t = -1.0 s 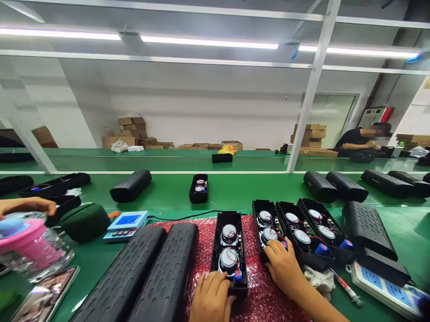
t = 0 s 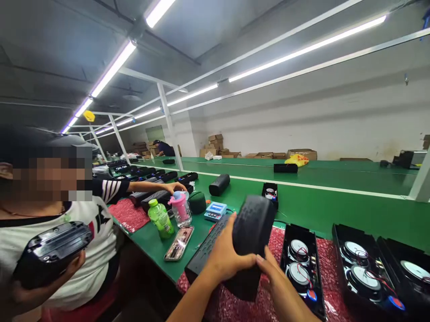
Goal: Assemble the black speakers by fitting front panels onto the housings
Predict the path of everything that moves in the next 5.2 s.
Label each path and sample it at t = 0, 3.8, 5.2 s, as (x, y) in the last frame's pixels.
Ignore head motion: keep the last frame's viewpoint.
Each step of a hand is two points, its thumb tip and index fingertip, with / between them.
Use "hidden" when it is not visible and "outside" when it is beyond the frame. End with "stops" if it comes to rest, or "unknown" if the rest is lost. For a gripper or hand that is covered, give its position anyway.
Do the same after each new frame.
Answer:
black speaker with patterned shell: (249, 246) (295, 208) (278, 212)
left hand: (253, 255)/(234, 213) (294, 221)/(268, 185) (286, 213)/(262, 184)

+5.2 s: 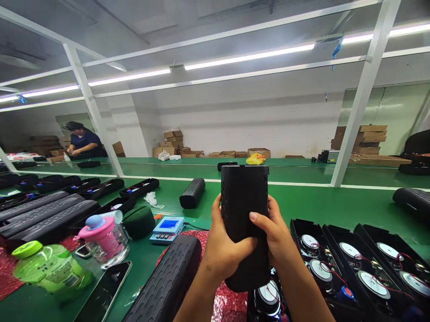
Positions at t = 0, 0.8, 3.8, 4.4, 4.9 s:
black speaker with patterned shell: (245, 225) (240, 225) (250, 198) stops
black speaker with patterned shell: (167, 282) (167, 282) (167, 282) (167, 282) (162, 307)
open black speaker housing with drivers: hidden (266, 198) (295, 186) (340, 246) (348, 247)
right hand: (251, 212)/(257, 195) (243, 214)/(248, 191) (296, 194)/(300, 177) (379, 272)/(332, 222) (283, 281)/(262, 242)

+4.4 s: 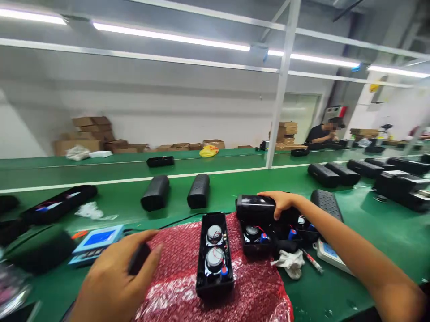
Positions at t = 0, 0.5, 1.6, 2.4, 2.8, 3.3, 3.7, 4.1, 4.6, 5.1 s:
black speaker with patterned shell: (138, 259) (103, 314) (180, 224) (178, 222) (175, 224) (175, 226) (173, 234) stops
left hand: (159, 251)/(156, 235) (127, 300)/(108, 261) (174, 206)/(144, 187) (170, 209)/(143, 186) (170, 211)/(137, 188) (170, 211)/(136, 190) (165, 209)/(142, 190) stops
right hand: (279, 218)/(259, 195) (216, 243)/(201, 221) (179, 220)/(190, 186) (174, 228)/(191, 183) (171, 231)/(190, 184) (170, 231)/(188, 186) (172, 241)/(186, 189) stops

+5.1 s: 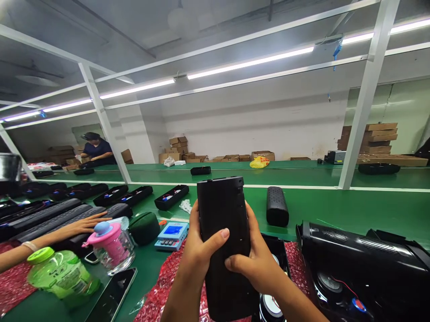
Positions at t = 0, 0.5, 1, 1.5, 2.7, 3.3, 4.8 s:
black speaker with patterned shell: (226, 247) (226, 247) (226, 247) (227, 247) (226, 247) (226, 247) (241, 247)
left hand: (228, 226)/(206, 198) (228, 226)/(206, 198) (229, 226)/(206, 197) (229, 227)/(206, 198) (229, 226)/(206, 198) (229, 226)/(206, 198) (211, 223)/(217, 210)
right hand: (231, 263)/(242, 203) (230, 264)/(244, 204) (231, 263)/(244, 204) (231, 263)/(242, 204) (231, 263)/(244, 204) (230, 263)/(243, 203) (258, 229)/(233, 221)

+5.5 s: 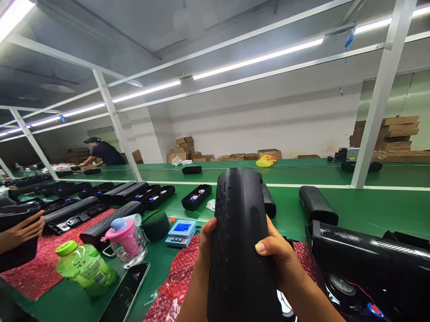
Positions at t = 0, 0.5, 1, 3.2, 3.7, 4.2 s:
black speaker with patterned shell: (242, 246) (241, 247) (234, 235) (246, 200) stops
open black speaker housing with drivers: (372, 256) (372, 256) (372, 256) (372, 256) (351, 239) (245, 293)
left hand: (216, 220)/(237, 219) (218, 218)/(232, 219) (231, 216)/(214, 197) (172, 220)/(169, 208) (253, 271)/(251, 255) (235, 274)/(231, 249)
right hand: (259, 249)/(247, 210) (262, 245)/(246, 206) (256, 230)/(241, 207) unknown

